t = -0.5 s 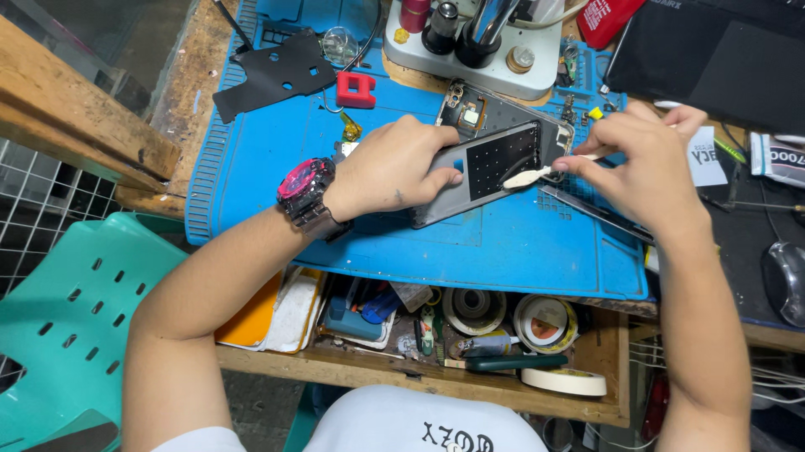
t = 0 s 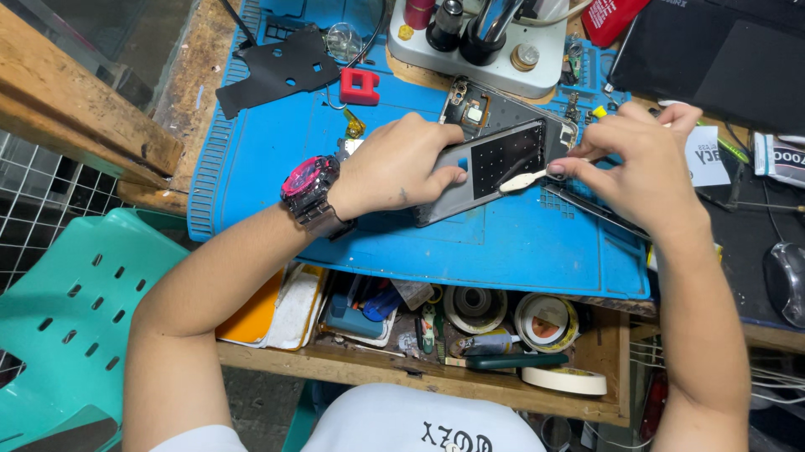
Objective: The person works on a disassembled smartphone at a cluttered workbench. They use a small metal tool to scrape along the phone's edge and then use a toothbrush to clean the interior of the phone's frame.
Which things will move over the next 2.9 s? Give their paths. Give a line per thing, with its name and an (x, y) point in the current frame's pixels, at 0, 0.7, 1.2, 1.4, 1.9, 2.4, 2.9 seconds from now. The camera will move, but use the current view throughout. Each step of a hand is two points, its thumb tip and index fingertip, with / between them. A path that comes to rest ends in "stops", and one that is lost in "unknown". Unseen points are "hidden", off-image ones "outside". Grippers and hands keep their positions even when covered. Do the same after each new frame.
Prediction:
white toothbrush: (581, 161) (547, 172) (582, 165) (521, 184) (565, 166) (556, 187) (540, 207)
left hand: (463, 179)/(458, 150) (464, 180)/(460, 153) (464, 180)/(458, 153) (464, 178)/(457, 153) (464, 180)/(458, 151) (470, 183)/(469, 165) (475, 174)/(475, 162)
right hand: (544, 175)/(576, 167) (519, 189)/(548, 176) (543, 181)/(574, 172) (499, 197)/(521, 183) (535, 180)/(563, 170) (531, 200)/(526, 181) (525, 218)/(501, 207)

